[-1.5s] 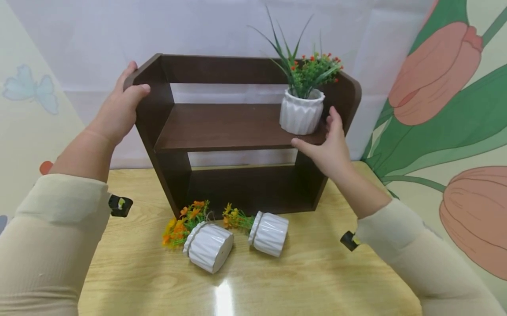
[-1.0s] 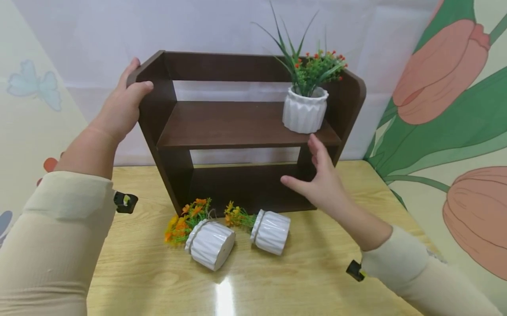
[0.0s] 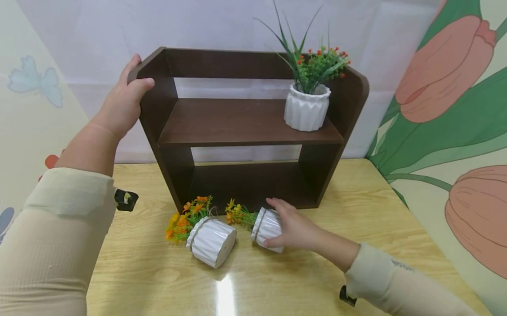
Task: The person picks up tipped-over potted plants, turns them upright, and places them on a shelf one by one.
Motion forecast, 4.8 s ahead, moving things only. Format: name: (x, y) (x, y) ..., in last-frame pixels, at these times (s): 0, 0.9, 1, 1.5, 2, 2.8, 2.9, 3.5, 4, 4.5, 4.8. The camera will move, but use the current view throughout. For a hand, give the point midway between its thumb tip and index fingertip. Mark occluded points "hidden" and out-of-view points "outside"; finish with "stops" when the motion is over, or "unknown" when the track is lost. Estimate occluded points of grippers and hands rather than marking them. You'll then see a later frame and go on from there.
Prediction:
white ribbed pot with a small sprig of yellow and orange flowers: (269, 229) (268, 228) (268, 228) (269, 227) (267, 225) (268, 226) (270, 227) (276, 229) (277, 231) (281, 234) (282, 234)
right hand: (257, 221) (255, 228) (255, 227) (258, 226) (258, 223) (263, 224) (265, 224) (272, 228) (274, 230) (279, 233) (280, 234)

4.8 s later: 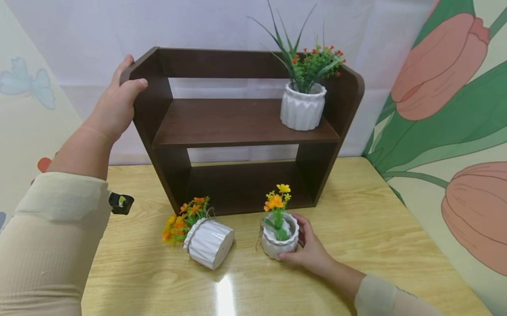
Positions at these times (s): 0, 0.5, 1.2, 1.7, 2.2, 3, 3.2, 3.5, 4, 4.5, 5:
white ribbed pot with a small sprig of yellow and orange flowers: (280, 234) (280, 235) (280, 235) (280, 233) (280, 221) (272, 193) (270, 186) (269, 171) (266, 139) (256, 115) (251, 106)
right hand: (278, 234) (278, 235) (278, 235) (279, 233) (276, 222) (270, 192) (269, 184) (269, 168) (266, 136) (255, 111) (247, 101)

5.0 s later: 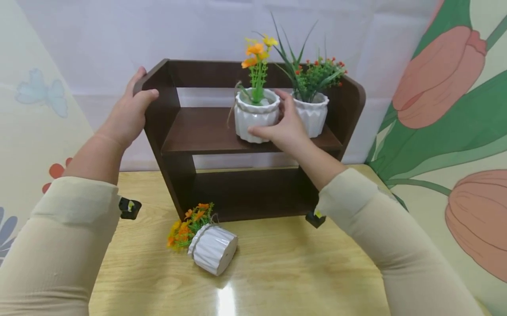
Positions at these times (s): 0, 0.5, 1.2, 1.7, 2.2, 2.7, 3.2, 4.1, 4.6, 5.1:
right hand: (252, 109) (252, 105) (250, 107) (251, 106) (254, 108) (257, 119) (257, 133) (225, 188) (208, 211) (197, 230)

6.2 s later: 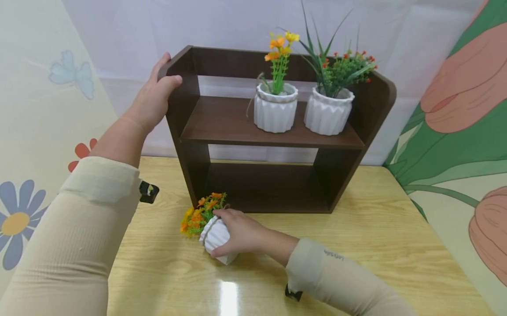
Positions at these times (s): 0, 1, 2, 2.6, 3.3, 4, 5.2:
white ribbed pot with a full bunch of orange and yellow flowers: (220, 238) (227, 241) (242, 240) (249, 241) stops
right hand: (203, 231) (214, 233) (235, 236) (245, 235) (247, 238) (245, 238) (245, 242)

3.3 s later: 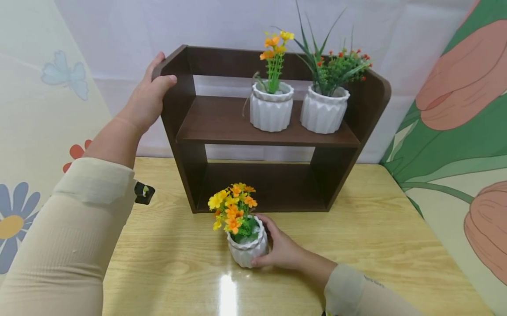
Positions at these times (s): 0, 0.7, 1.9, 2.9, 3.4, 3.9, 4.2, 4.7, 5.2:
white ribbed pot with a full bunch of orange and yellow flowers: (247, 241) (246, 242) (246, 244) (246, 244) (246, 237) (243, 227) (239, 218) (232, 200) (222, 172)
right hand: (244, 238) (243, 238) (243, 242) (243, 242) (243, 234) (240, 224) (237, 216) (232, 196) (223, 168)

